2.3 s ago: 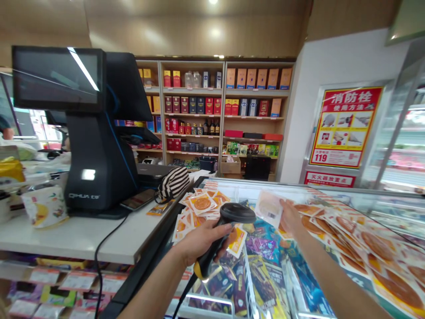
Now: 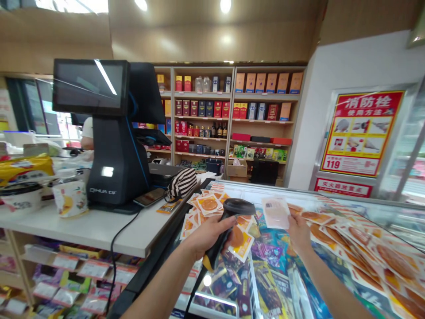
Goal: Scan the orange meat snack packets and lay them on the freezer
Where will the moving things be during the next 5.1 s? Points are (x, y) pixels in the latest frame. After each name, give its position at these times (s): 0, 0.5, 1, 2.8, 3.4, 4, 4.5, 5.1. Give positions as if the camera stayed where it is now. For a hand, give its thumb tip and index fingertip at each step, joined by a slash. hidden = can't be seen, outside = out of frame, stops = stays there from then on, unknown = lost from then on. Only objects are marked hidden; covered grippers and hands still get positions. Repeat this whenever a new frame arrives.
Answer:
black and yellow barcode scanner: (224, 229) (223, 226) (197, 218) (294, 222) (340, 222) (325, 215) (329, 216) (303, 235)
orange meat snack packet: (284, 220) (276, 211) (259, 212) (243, 211) stops
orange meat snack packet: hidden hidden hidden hidden (290, 210) (282, 209) (267, 202) (247, 193)
left hand: (235, 217)/(234, 226) (234, 213)/(232, 222) (206, 204)/(204, 216) unknown

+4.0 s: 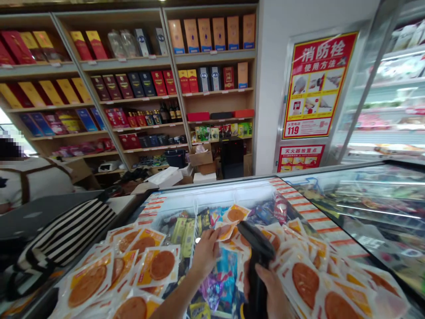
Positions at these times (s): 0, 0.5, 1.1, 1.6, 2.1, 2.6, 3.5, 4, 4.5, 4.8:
black and yellow barcode scanner: (259, 264) (261, 277) outside outside outside outside outside outside outside outside
orange meat snack packet: (224, 232) (201, 233) (167, 233) (156, 230) (142, 245) (134, 246) (134, 246) (134, 246) hidden hidden
orange meat snack packet: hidden hidden hidden hidden (218, 248) (218, 248) (197, 229) (171, 237) (142, 246) (136, 256)
right hand: (257, 265)/(249, 270) (265, 270)/(249, 276) outside outside (239, 306)/(242, 310) (260, 313)/(259, 313) outside outside outside outside

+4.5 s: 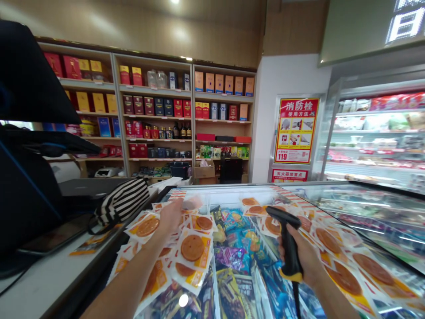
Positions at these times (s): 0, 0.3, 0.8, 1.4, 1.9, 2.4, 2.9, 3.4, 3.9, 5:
black and yellow barcode scanner: (288, 239) (302, 239) (321, 246) (332, 251) (328, 250) (324, 250) (301, 244) (270, 253) (272, 249) (295, 249)
orange meat snack packet: (191, 204) (186, 211) (191, 215) stops
orange meat snack packet: (256, 210) (256, 210) (256, 210) (256, 210) (259, 208) (261, 210) (258, 215) (223, 200) (195, 191) (175, 208)
left hand: (180, 204)/(183, 203) (178, 215)/(184, 213) (261, 228)/(261, 219) (281, 218)/(281, 213) (274, 215)/(274, 210) (260, 215)/(263, 211) (252, 217)/(253, 215) (217, 197)/(219, 198) (192, 191)/(195, 188) (253, 222)/(256, 218)
right hand: (286, 227)/(283, 236) (298, 227)/(296, 236) (318, 233)/(316, 242) (328, 234)/(324, 246) (325, 234)/(320, 248) (320, 233)/(316, 246) (298, 229)/(297, 241) (268, 234)/(263, 251) (269, 231)/(266, 247) (292, 232)/(289, 240)

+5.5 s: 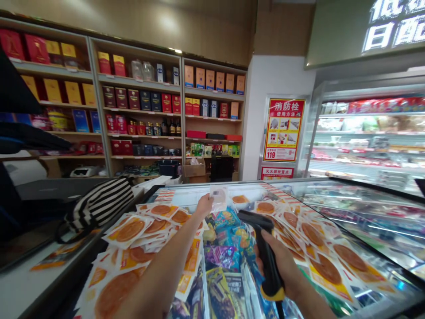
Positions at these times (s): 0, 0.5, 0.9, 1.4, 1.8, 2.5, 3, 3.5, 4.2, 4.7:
black and yellow barcode scanner: (264, 251) (257, 246) (258, 243) (280, 232) (287, 227) (285, 230) (276, 244) (260, 249) (258, 241) (298, 239)
orange meat snack packet: (218, 198) (213, 204) (194, 208) (178, 211) (184, 211) (184, 211) (184, 211) hidden hidden hidden
orange meat snack packet: (240, 199) (240, 199) (240, 199) (240, 199) (240, 199) (236, 207) (220, 199) (208, 196) (186, 199) (188, 211)
left hand: (212, 200)/(215, 199) (206, 203)/(210, 202) (190, 204)/(197, 200) (195, 213)/(196, 212) (239, 210)/(239, 204) (235, 211)/(237, 213) (210, 201)/(212, 203) (198, 201)/(200, 202) (179, 201)/(181, 201) (198, 210)/(200, 210)
right hand: (262, 232)/(256, 249) (256, 228)/(248, 239) (254, 226)/(251, 239) (276, 219)/(275, 228) (284, 216)/(281, 224) (283, 216)/(282, 226) (274, 226)/(270, 239) (258, 228)/(252, 248) (256, 224)/(253, 237) (294, 225)/(291, 233)

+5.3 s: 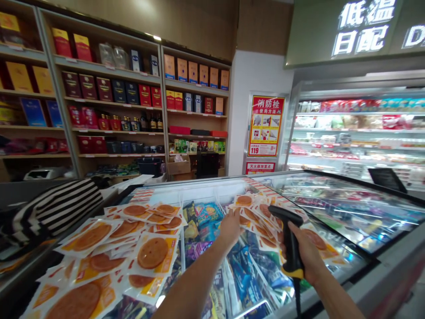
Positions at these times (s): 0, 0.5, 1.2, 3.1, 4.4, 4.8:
black and yellow barcode scanner: (290, 237) (277, 237) (238, 248) hidden (250, 241) (243, 243)
orange meat snack packet: (234, 211) (219, 210) (200, 197) (166, 209) (166, 209) hidden
orange meat snack packet: hidden hidden hidden (243, 212) (204, 198) (189, 195)
left hand: (244, 230)/(240, 211) (219, 210)/(219, 212) (187, 200)/(191, 200) (243, 208)/(245, 206) (193, 194)/(195, 194) (178, 191)/(181, 192)
right hand: (287, 225)/(285, 235) (276, 222)/(272, 233) (238, 226)/(231, 238) unknown

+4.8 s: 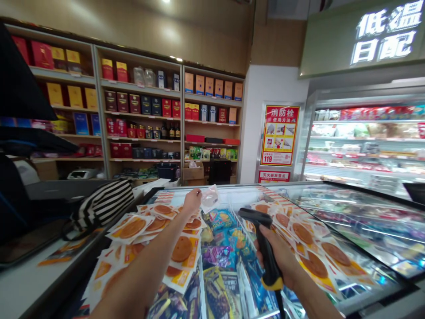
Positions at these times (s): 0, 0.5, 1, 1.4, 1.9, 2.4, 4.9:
black and yellow barcode scanner: (264, 244) (280, 241) (315, 249) (346, 256) (347, 257) (323, 252) (353, 264)
orange meat snack packet: (209, 198) (183, 211) (180, 209) (180, 209) (180, 209) (180, 209) hidden
orange meat snack packet: hidden hidden hidden (281, 218) (280, 220) (258, 212) (191, 218)
left hand: (200, 195)/(202, 195) (178, 209)/(180, 210) (247, 222)/(248, 219) (277, 222)/(283, 220) (281, 226)/(287, 223) (247, 211)/(248, 213) (286, 233)/(285, 221)
right hand: (260, 227)/(258, 242) (276, 228)/(274, 239) unknown

